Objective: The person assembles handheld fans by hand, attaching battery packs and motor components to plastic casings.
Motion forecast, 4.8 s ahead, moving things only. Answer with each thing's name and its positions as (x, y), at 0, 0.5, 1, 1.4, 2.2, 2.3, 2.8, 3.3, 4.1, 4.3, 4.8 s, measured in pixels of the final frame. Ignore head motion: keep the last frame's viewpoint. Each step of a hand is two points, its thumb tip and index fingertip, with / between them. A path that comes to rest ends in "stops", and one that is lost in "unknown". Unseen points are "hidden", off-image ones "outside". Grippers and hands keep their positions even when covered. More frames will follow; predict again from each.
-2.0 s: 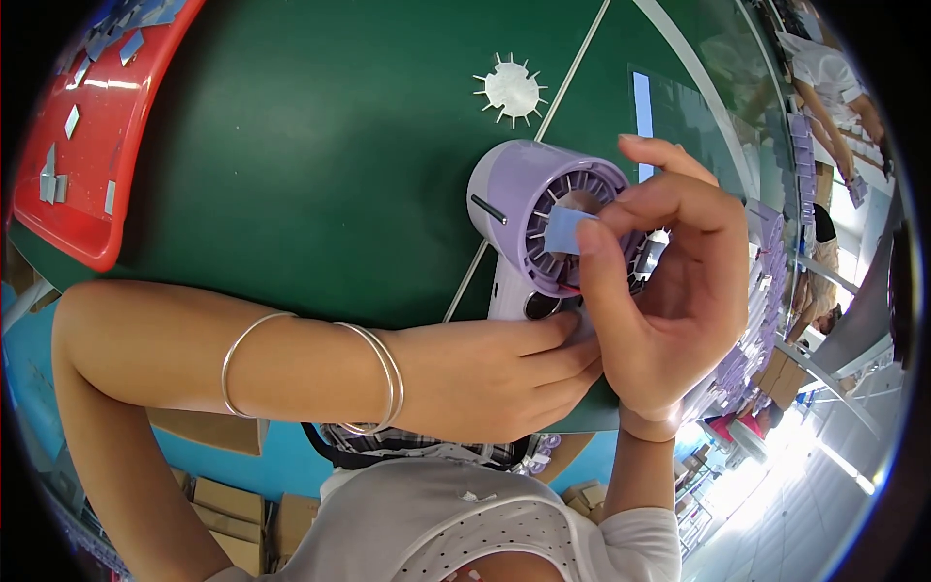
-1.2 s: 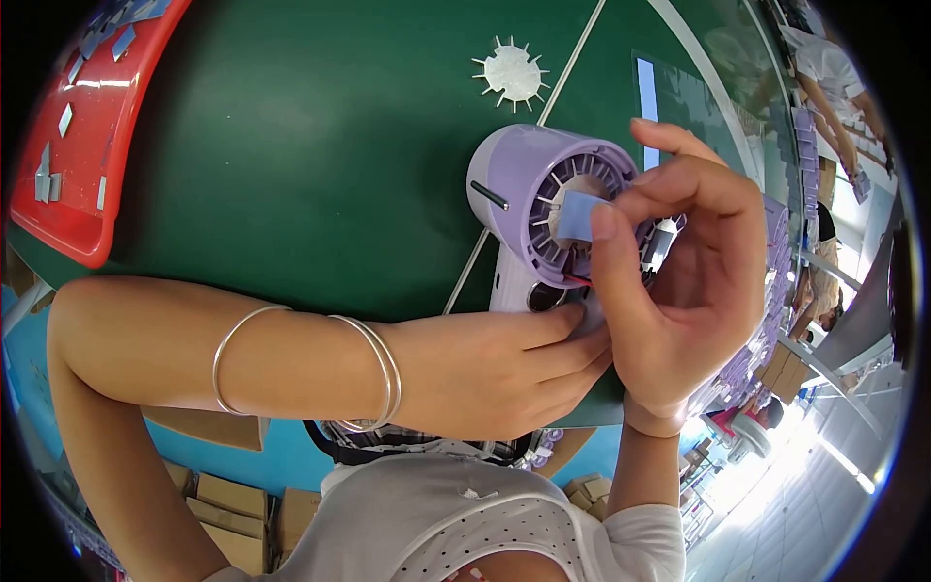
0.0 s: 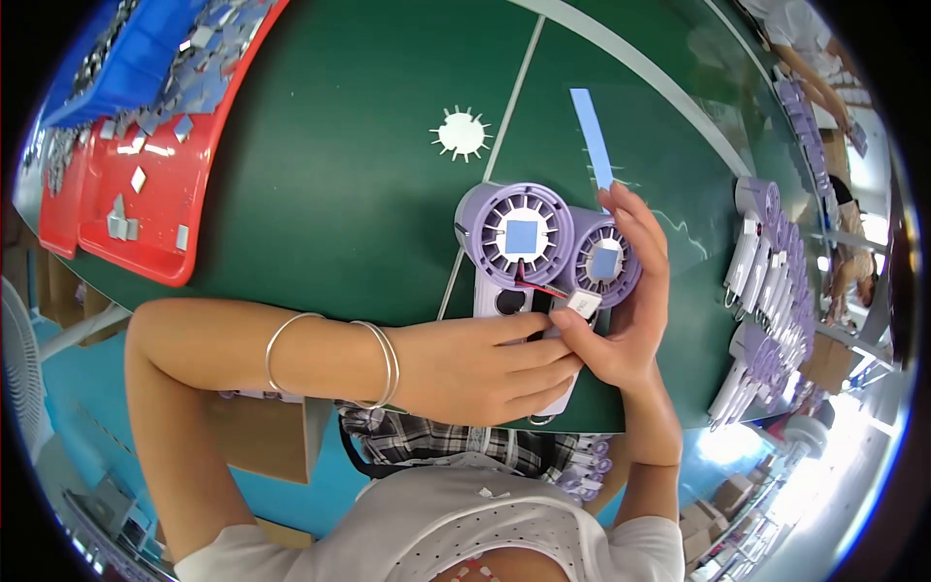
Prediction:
small square metal plate: hidden hidden hidden hidden hidden hidden hidden (674, 466) (607, 293) (587, 278) (572, 273)
left hand: (518, 391)/(554, 370) (210, 149)/(251, 56) (187, 94)/(203, 57) (201, 117)/(202, 71) (293, 39)/(296, 24) outside (712, 441)/(729, 416) (672, 465)/(686, 420) (546, 430)/(569, 417) (533, 416)/(553, 401) (525, 406)/(539, 392)
right hand: (550, 305)/(609, 209) (666, 424)/(722, 373) (700, 408)/(748, 373) (694, 397)/(740, 366) (738, 379)/(770, 348) (747, 374)/(780, 349) (724, 464)/(755, 450) (659, 452)/(684, 454) (604, 304)/(614, 278) (593, 293)/(595, 265) (581, 291)/(581, 259)

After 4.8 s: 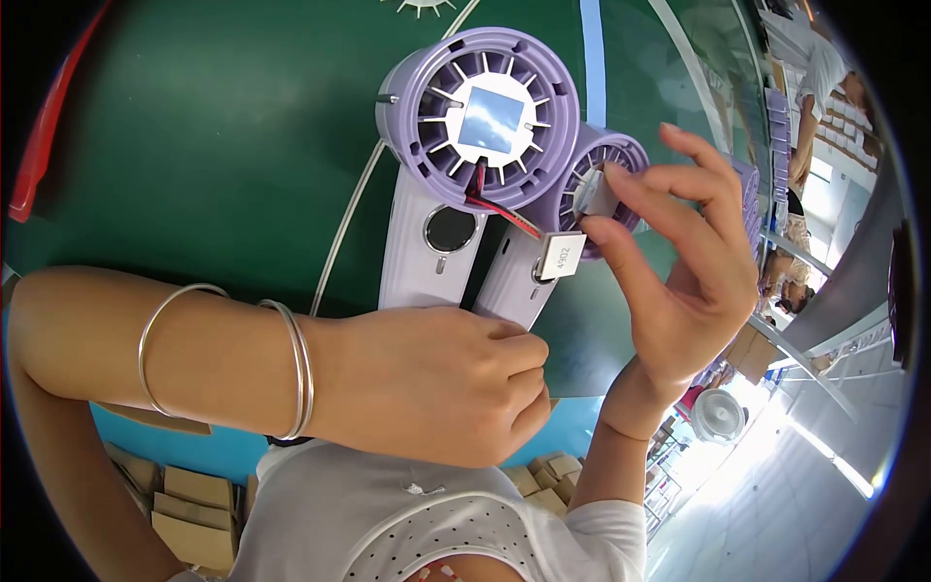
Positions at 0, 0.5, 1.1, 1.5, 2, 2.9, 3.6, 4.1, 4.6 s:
small square metal plate: (601, 195) (595, 191) (583, 177) stops
small square metal plate: hidden hidden hidden hidden (609, 188) (490, 123) (466, 130) (456, 122) (446, 115)
left hand: (471, 400)/(494, 380) (462, 393)/(482, 372) (688, 452)/(706, 374) unknown
right hand: (591, 229)/(615, 174) (585, 217)/(597, 178) (696, 277)/(737, 226) (801, 393)/(884, 386) (610, 258)/(704, 173) (460, 167)/(457, 75) (456, 156)/(422, 85) (739, 210)/(769, 171) (698, 165)/(724, 132)

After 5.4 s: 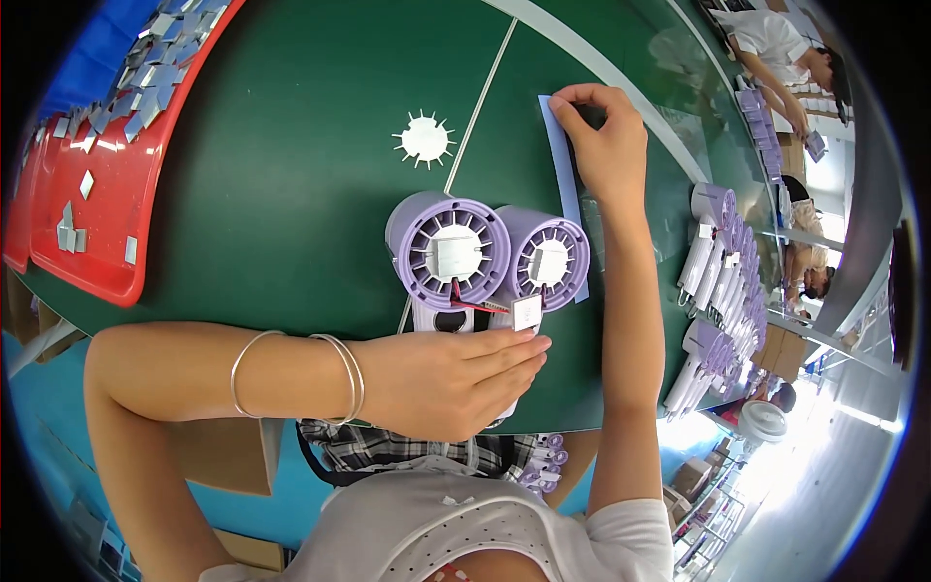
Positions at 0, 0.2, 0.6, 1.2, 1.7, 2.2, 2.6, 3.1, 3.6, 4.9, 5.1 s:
blue square thermal pad: hidden hidden (565, 123) (560, 277) (545, 269) (552, 266) (550, 266) (558, 257) (548, 267) stops
blue square thermal pad: hidden hidden hidden hidden hidden hidden hidden hidden hidden (585, 151) (573, 202)
left hand: (484, 399)/(521, 364) (481, 400)/(517, 363) (474, 402)/(510, 366) (477, 392)/(505, 358) (491, 383)/(505, 351) unknown
right hand: (558, 103)/(562, 100) (552, 102)/(555, 100) (566, 123)/(566, 122) (553, 278)/(574, 246) (541, 271)/(562, 241) (547, 269)/(566, 243) (547, 267)/(564, 247) (559, 259)/(573, 240) (535, 149)/(550, 118) (581, 162)/(576, 156) (546, 209)/(556, 186)

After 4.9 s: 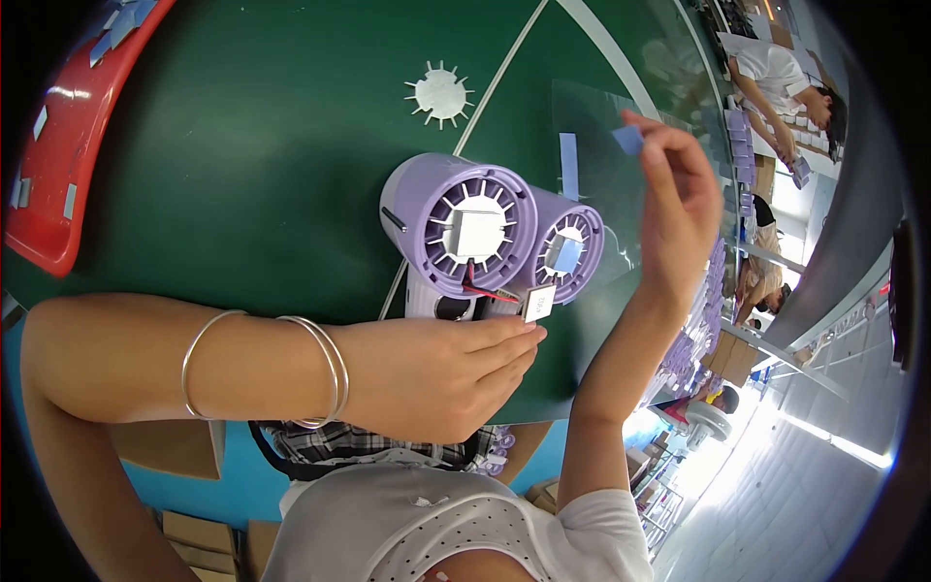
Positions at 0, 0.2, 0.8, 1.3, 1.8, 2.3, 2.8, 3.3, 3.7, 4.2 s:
blue square thermal pad: (628, 138) (629, 189) (471, 244) (482, 242) (484, 240) (490, 237) (486, 236) (476, 226) stops
white wired cooling chip: (540, 303) (540, 303) (540, 303) (540, 303) (540, 303) (540, 303) (540, 303) (540, 303) (540, 303) (586, 300)
left hand: (481, 395)/(510, 354) (474, 395)/(510, 355) (445, 396)/(467, 360) (445, 402)/(468, 362) (446, 402)/(465, 363) (446, 397)/(468, 357) (439, 396)/(462, 358) (480, 404)/(516, 364) (511, 405)/(550, 379) (511, 406)/(543, 386)
right hand: (643, 148)/(635, 141) (632, 191)/(645, 169) (463, 253)/(481, 205) (458, 252)/(494, 189) (457, 246)/(495, 188) (471, 246)/(495, 209) (465, 245)/(489, 218) (644, 298)/(679, 266) (581, 340)/(620, 307) (577, 335)/(624, 303)

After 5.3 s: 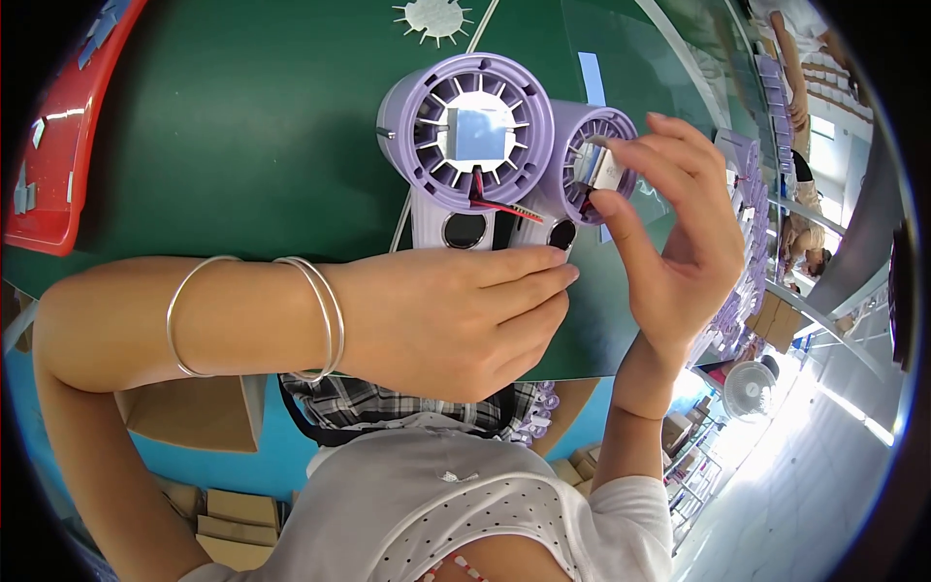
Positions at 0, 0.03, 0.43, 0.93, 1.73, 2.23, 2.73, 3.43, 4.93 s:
white wired cooling chip: (605, 170) (604, 171) (601, 169) (591, 165) (589, 157) (574, 161) (551, 166) stops
white wired cooling chip: (528, 214) (528, 214) (528, 214) (528, 214) (528, 214) (530, 218) (551, 225) (550, 226) (540, 229)
left hand: (505, 336)/(524, 306) (506, 336)/(525, 305) (502, 334)/(521, 302) (505, 331)/(516, 299) (495, 338)/(528, 293) (469, 340)/(491, 314) (473, 349)/(493, 316) (465, 358)/(493, 318) (448, 356)/(464, 324)
right hand: (598, 198)/(618, 150) (598, 197)/(616, 149) (596, 193)/(608, 148) (588, 192)/(603, 152) (569, 159)/(609, 185) (531, 227)/(541, 209) (531, 244)/(560, 218) (510, 256)/(514, 229) (457, 219)/(447, 214)

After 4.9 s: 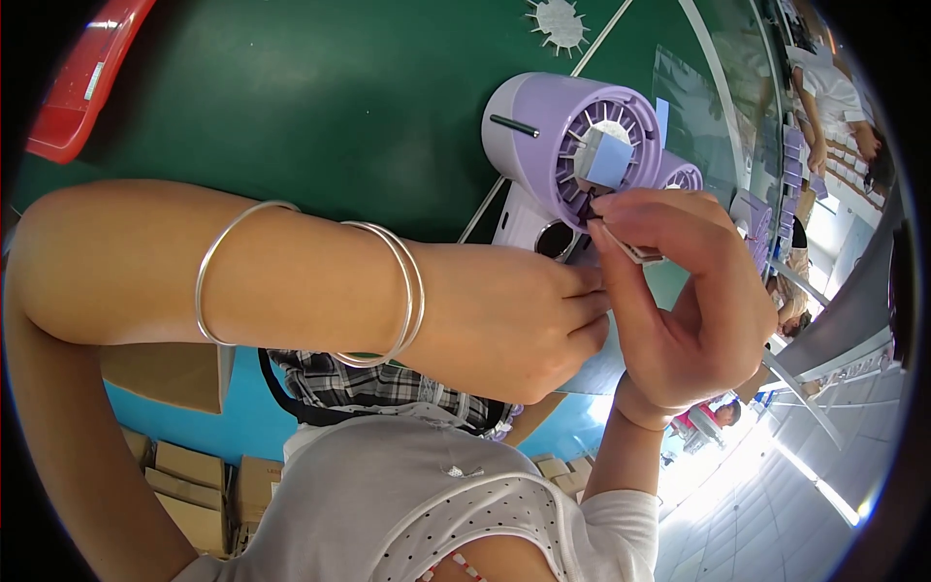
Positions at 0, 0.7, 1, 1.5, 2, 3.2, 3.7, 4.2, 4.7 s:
white wired cooling chip: (642, 252) (645, 226) (631, 210) (616, 204) (611, 173) (620, 160) (626, 164) (628, 153) (677, 160)
left hand: (519, 352)/(541, 323) (525, 351)/(550, 319) (525, 349)/(554, 321) (530, 346)/(538, 324) (523, 349)/(550, 319) (522, 341)/(528, 318) (541, 352)/(569, 321) (549, 346)/(572, 314) (620, 362)/(642, 329)
right hand: (606, 227)/(630, 225) (603, 219)/(654, 197) (607, 209)/(656, 185) (595, 210)/(644, 189) (605, 189)/(649, 152) (589, 146)/(638, 198) (639, 194)/(674, 144) (625, 180)/(659, 134) (767, 185)/(789, 155)

